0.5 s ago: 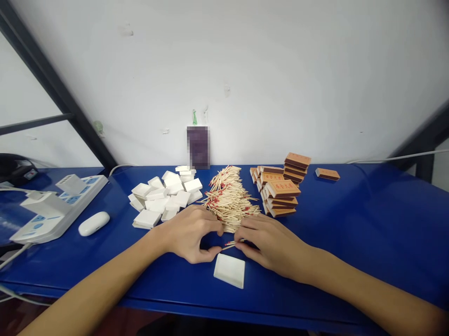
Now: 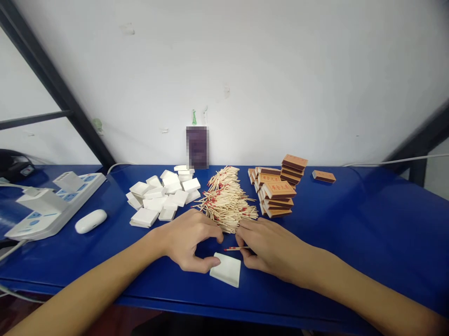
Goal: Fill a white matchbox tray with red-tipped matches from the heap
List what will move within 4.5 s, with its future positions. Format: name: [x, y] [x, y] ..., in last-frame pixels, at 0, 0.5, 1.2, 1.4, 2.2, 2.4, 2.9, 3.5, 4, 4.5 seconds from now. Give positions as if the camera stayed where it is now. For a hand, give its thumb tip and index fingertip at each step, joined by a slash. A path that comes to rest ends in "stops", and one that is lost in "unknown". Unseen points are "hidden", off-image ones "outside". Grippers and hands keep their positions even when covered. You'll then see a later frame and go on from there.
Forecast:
white matchbox tray: [226, 270] [233, 259] [234, 263] [235, 262] [230, 264] [232, 259] [232, 263] stops
small bunch of red-tipped matches: [234, 248] [240, 247] [235, 264] [234, 264] [231, 263] [231, 263] [231, 263] [231, 263] [231, 263] hidden
small bunch of red-tipped matches: hidden hidden hidden hidden hidden hidden hidden [226, 233] [224, 232] [234, 265]
left hand: [215, 262]/[220, 247] [225, 276]/[218, 253] [232, 279]/[227, 254] [233, 289]/[225, 253] [228, 286]/[227, 253] [218, 259]/[220, 244] [215, 231]/[218, 233] [218, 236]/[220, 233] [217, 230]/[217, 231] [235, 260]/[231, 258]
right hand: [248, 246]/[246, 249] [256, 244]/[255, 248] [241, 268]/[243, 269] [242, 261]/[244, 265] [249, 262]/[249, 270] [244, 245]/[246, 255] [237, 242]/[239, 246] [239, 233]/[242, 239] [251, 237]/[254, 244] [248, 231]/[252, 240]

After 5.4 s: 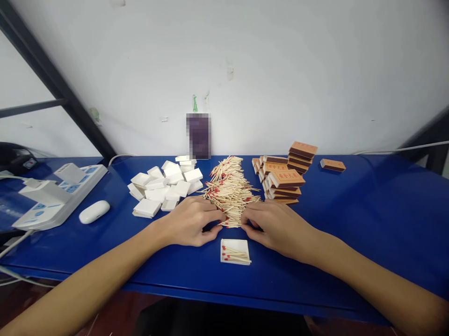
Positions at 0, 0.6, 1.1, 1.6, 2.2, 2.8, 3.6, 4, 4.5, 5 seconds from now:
white matchbox tray: [235, 252] [235, 252] [235, 252] [235, 252] [232, 252] [233, 243] [232, 252] stops
small bunch of red-tipped matches: hidden hidden [236, 228] [239, 237] [232, 252] [234, 244] hidden hidden hidden hidden
small bunch of red-tipped matches: hidden hidden hidden hidden hidden hidden hidden hidden [234, 228] [235, 252]
left hand: [220, 226]/[223, 223] [220, 220]/[221, 222] [221, 225]/[223, 224] [218, 223]/[226, 224] [225, 266]/[223, 246] [226, 254]/[225, 237] [226, 265]/[227, 243] [225, 238]/[226, 230] [228, 235]/[221, 226] [218, 224]/[217, 227]
right hand: [248, 224]/[250, 231] [242, 227]/[246, 233] [249, 229]/[254, 237] [254, 238]/[260, 245] [248, 252]/[255, 259] [252, 245]/[254, 249] [239, 259]/[244, 262] [242, 229]/[244, 233] [247, 228]/[249, 235] [256, 256]/[260, 261]

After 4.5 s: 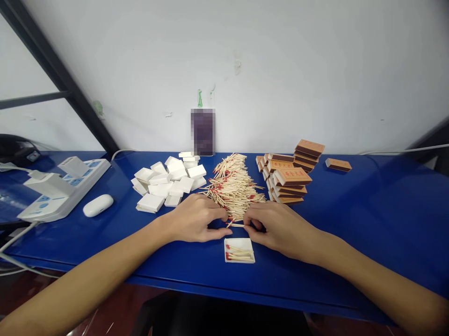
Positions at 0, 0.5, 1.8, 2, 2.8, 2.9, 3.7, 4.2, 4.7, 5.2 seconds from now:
small bunch of red-tipped matches: [237, 225] [238, 249] hidden hidden hidden hidden hidden hidden hidden hidden
left hand: [231, 232]/[224, 222] [221, 221]/[220, 224] [224, 222]/[224, 222] [227, 224]/[226, 225] [222, 220]/[228, 218] [222, 220]/[228, 218] [224, 224]/[230, 221] [223, 232]/[228, 228] [230, 230]/[228, 228] [233, 229]/[228, 226]
right hand: [250, 225]/[252, 232] [260, 253]/[264, 258] [244, 242]/[251, 250] [248, 225]/[245, 227] [246, 227]/[246, 228] [247, 227]/[248, 230] [246, 226]/[243, 223] [245, 227]/[246, 231] [247, 230]/[248, 233] [246, 230]/[247, 235]

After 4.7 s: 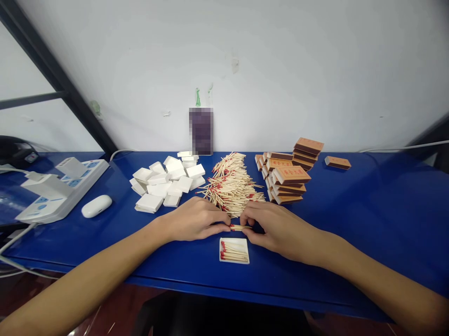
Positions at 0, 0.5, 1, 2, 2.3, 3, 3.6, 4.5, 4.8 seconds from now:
white matchbox tray: [234, 250] [234, 250] [235, 252] [237, 245] [237, 244] [236, 242] [236, 241] [238, 251] [238, 251]
small bunch of red-tipped matches: [238, 228] [240, 229] [244, 228] [240, 241] [238, 242] [236, 240] [236, 240] hidden hidden
left hand: [229, 229]/[227, 228] [232, 229]/[227, 225] [226, 267]/[224, 239] [230, 257]/[225, 240] [232, 257]/[224, 238] [229, 254]/[224, 234] [229, 254]/[223, 234] [223, 215]/[223, 212] [224, 215]/[223, 212]
right hand: [246, 229]/[248, 232] [245, 229]/[246, 234] [253, 230]/[248, 234] [246, 247]/[239, 247] [238, 244]/[237, 249] [245, 239]/[246, 246] [252, 242]/[251, 242] [240, 218]/[240, 218] [243, 215]/[245, 218]

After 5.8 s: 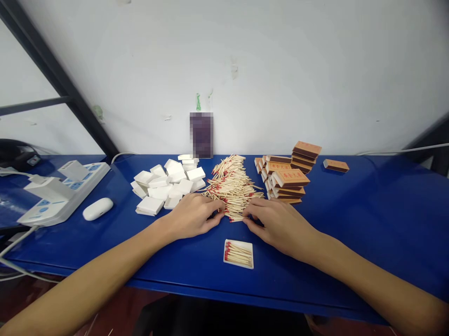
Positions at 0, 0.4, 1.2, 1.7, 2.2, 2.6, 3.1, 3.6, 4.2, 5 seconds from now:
small bunch of red-tipped matches: [239, 219] [242, 220] [239, 248] [237, 250] hidden hidden hidden hidden hidden hidden
left hand: [223, 213]/[221, 213] [222, 213]/[220, 214] [220, 214]/[220, 213] [223, 216]/[223, 215] [225, 217]/[224, 217] [224, 213]/[225, 212] [230, 249]/[231, 251] [230, 272]/[230, 241] [230, 274]/[225, 248] [236, 273]/[224, 251]
right hand: [247, 217]/[251, 224] [253, 221]/[253, 223] [250, 250]/[253, 252] [246, 245]/[252, 247] [243, 218]/[241, 221] [238, 219]/[246, 218] [258, 210]/[253, 216] [243, 251]/[248, 247] [243, 150]/[241, 152] [233, 160]/[234, 156]

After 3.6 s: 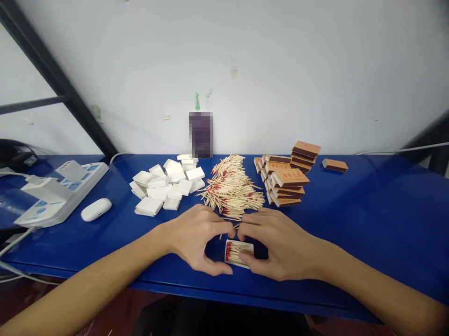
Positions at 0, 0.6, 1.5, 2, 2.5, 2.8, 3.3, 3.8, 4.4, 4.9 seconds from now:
red-tipped match: [221, 236] [221, 236] [221, 236] [221, 236] [221, 236] [221, 236] [221, 236] [221, 234] [237, 254] hidden
left hand: [230, 272]/[230, 241] [230, 274]/[225, 247] [235, 273]/[224, 251] [229, 279]/[220, 250] [227, 277]/[223, 249] [230, 273]/[226, 245] [216, 225]/[226, 228] [217, 229]/[216, 232] [233, 244]/[233, 243] [223, 219]/[222, 219]
right hand: [243, 250]/[248, 247] [242, 150]/[241, 152] [233, 160]/[233, 156] [235, 162]/[235, 158] [235, 162]/[235, 158] [243, 138]/[241, 143] [252, 225]/[251, 226] [255, 232]/[258, 239] [248, 224]/[248, 228] [244, 227]/[251, 233]

